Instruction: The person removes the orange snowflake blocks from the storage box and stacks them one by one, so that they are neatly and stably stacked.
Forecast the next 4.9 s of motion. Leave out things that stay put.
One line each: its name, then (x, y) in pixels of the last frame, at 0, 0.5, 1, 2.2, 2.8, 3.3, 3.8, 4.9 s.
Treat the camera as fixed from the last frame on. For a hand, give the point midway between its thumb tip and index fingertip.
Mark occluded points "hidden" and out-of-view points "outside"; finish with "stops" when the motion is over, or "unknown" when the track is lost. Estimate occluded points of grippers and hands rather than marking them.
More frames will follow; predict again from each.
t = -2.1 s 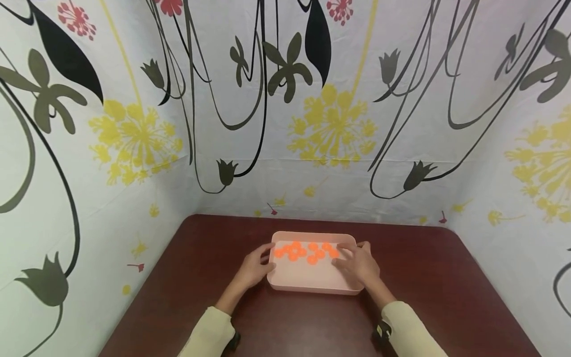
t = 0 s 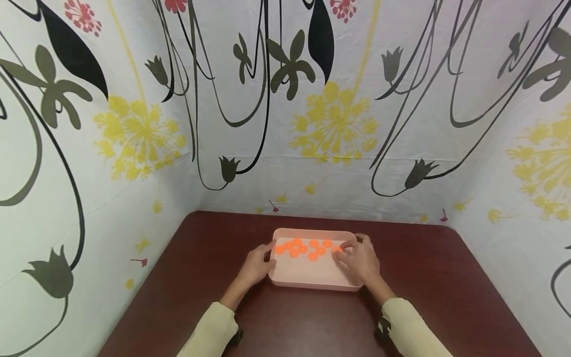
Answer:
orange snowflake block: (337, 250) (344, 245) (361, 238) (378, 248) stops
right hand: (344, 252) (350, 247) (368, 240) (385, 251) (384, 249) (359, 231) (336, 239) (334, 244)

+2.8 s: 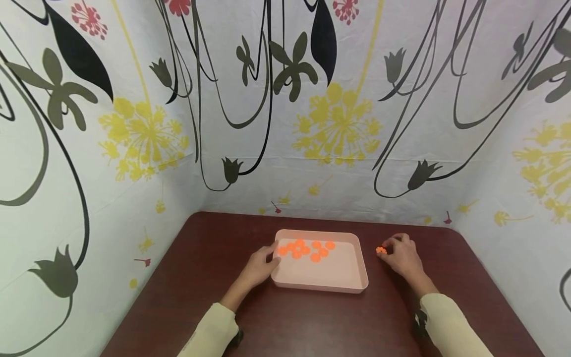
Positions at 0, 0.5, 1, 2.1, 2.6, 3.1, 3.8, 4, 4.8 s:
orange snowflake block: (330, 245) (330, 245) (330, 245) (329, 245) (330, 245) (330, 245) (333, 238) (343, 234) (385, 248)
right hand: (386, 251) (361, 233) (338, 240) (336, 246) (334, 246) (337, 251) (338, 241) (348, 236) (391, 252)

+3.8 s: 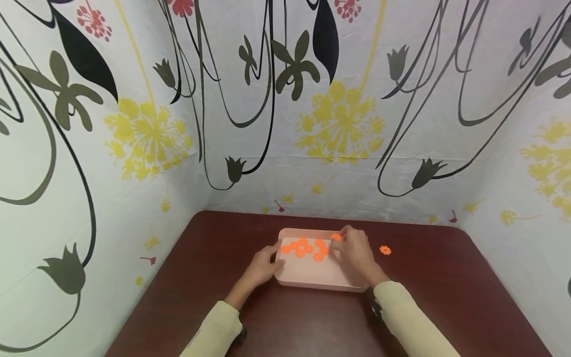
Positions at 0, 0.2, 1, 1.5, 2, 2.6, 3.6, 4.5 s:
orange snowflake block: (336, 237) (346, 233) (389, 247) (386, 248) (386, 248) hidden (386, 250) (386, 250)
right hand: (341, 239) (351, 235) (395, 251) (393, 252) (393, 253) (379, 239) (334, 249) (328, 252)

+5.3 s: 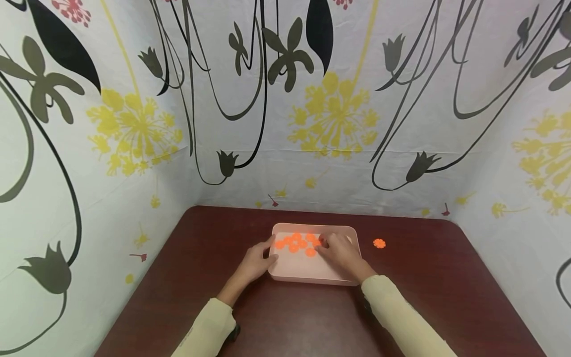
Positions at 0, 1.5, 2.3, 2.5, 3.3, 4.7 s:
orange snowflake block: (317, 242) (338, 234) (378, 239) (383, 240) (379, 242) (379, 243)
right hand: (323, 248) (343, 237) (385, 243) (390, 243) (387, 245) (340, 238)

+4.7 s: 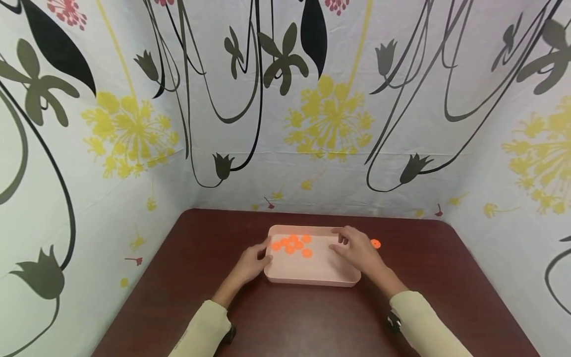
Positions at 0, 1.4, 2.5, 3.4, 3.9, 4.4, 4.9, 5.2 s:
orange snowflake block: (307, 253) (306, 253) (310, 252) (345, 240) (368, 238) (376, 241) stops
right hand: (336, 240) (311, 255) (313, 256) (350, 242) (373, 240) (381, 243) stops

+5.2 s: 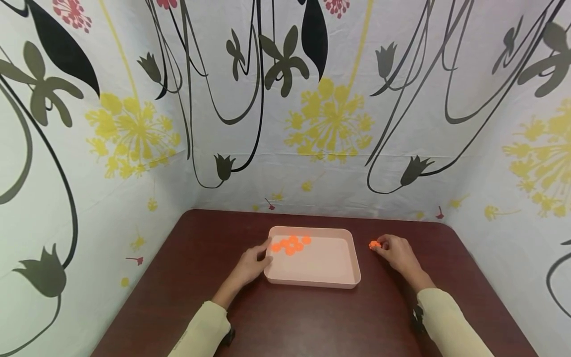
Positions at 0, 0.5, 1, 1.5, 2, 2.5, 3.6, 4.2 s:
orange snowflake block: (299, 247) (299, 247) (299, 247) (299, 247) (299, 247) (299, 247) (299, 247) (311, 248)
right hand: (381, 246) (375, 240) (343, 236) (316, 247) (306, 247) (303, 247) (303, 248) (314, 250)

